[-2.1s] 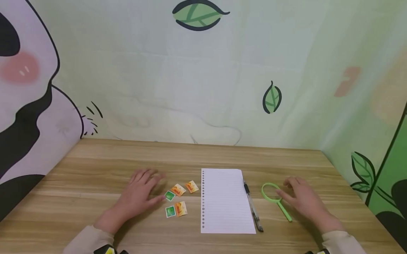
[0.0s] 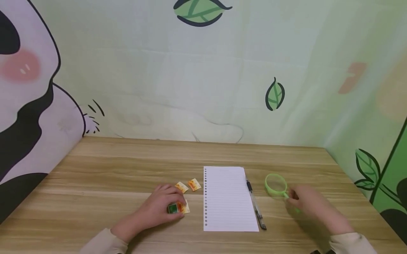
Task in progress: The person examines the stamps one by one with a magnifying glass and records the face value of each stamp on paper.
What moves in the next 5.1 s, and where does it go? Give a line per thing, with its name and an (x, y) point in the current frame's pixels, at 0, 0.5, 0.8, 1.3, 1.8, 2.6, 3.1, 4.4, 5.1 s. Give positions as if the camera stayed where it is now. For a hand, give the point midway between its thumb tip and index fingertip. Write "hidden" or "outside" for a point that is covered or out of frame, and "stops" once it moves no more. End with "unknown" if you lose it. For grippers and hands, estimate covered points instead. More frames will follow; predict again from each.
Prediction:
green magnifying glass: (282, 193) (276, 180) (265, 177) (237, 191) (212, 206) (199, 217) (199, 216) (255, 185) (277, 191)
left hand: (184, 204) (184, 204) (184, 204) (184, 204) (184, 203) (182, 204) (182, 204) (189, 194) (202, 194)
right hand: (279, 195) (274, 185) (265, 183) (242, 193) (219, 205) (207, 213) (206, 213) (255, 189) (273, 194)

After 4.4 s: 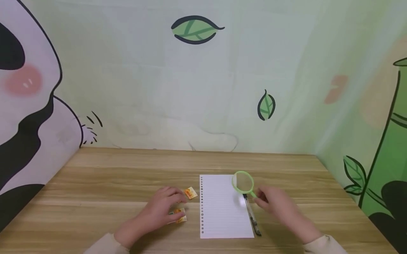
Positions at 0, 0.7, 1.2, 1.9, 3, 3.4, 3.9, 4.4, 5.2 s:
green magnifying glass: (250, 191) (269, 195) (270, 197) (270, 197) (268, 191) stops
black and clear pen: (251, 214) (251, 214) (251, 214) (251, 214) (239, 205) (239, 204) (243, 202) (249, 197) (245, 188)
left hand: (186, 201) (199, 202) (203, 204) stops
right hand: (250, 195) (267, 200) (269, 201) (269, 198) (239, 193) (240, 194) (242, 196) (246, 194) (245, 183)

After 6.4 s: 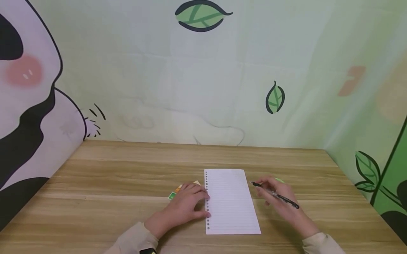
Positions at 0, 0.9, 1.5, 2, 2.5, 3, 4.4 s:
black and clear pen: (276, 195) (268, 181) (242, 180) (236, 184) (235, 186) (235, 185) (238, 183)
right hand: (249, 182) (235, 170) (215, 172) (210, 178) (209, 180) (209, 181) (213, 180)

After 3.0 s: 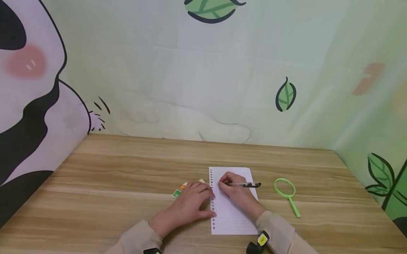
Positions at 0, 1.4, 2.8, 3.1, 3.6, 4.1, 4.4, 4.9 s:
black and clear pen: (241, 184) (244, 182) (245, 182) (244, 181) (246, 180) (245, 178) (246, 179) (248, 179)

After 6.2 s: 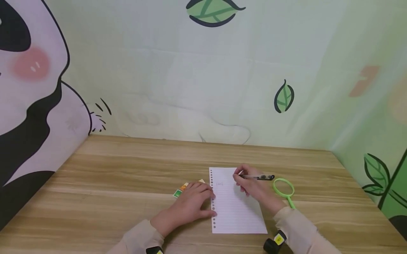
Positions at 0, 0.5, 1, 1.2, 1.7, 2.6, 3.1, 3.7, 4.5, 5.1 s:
black and clear pen: (254, 177) (263, 177) (274, 183) (279, 185) (279, 190) (276, 207) (271, 208) (268, 208) stops
right hand: (229, 172) (236, 171) (245, 176) (247, 177) (254, 178) (260, 176) (255, 178) stops

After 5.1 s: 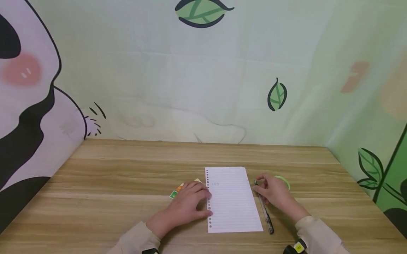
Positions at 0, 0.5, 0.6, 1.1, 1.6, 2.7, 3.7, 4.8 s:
green magnifying glass: (286, 189) (286, 189) (286, 189) (286, 189) (286, 189) (283, 194) (274, 181) (209, 203)
left hand: (208, 199) (208, 196) (207, 195) (205, 191) (192, 194) (177, 207) stops
right hand: (249, 179) (264, 177) (268, 177) (281, 186) (281, 194) (280, 197) (273, 187) (218, 201)

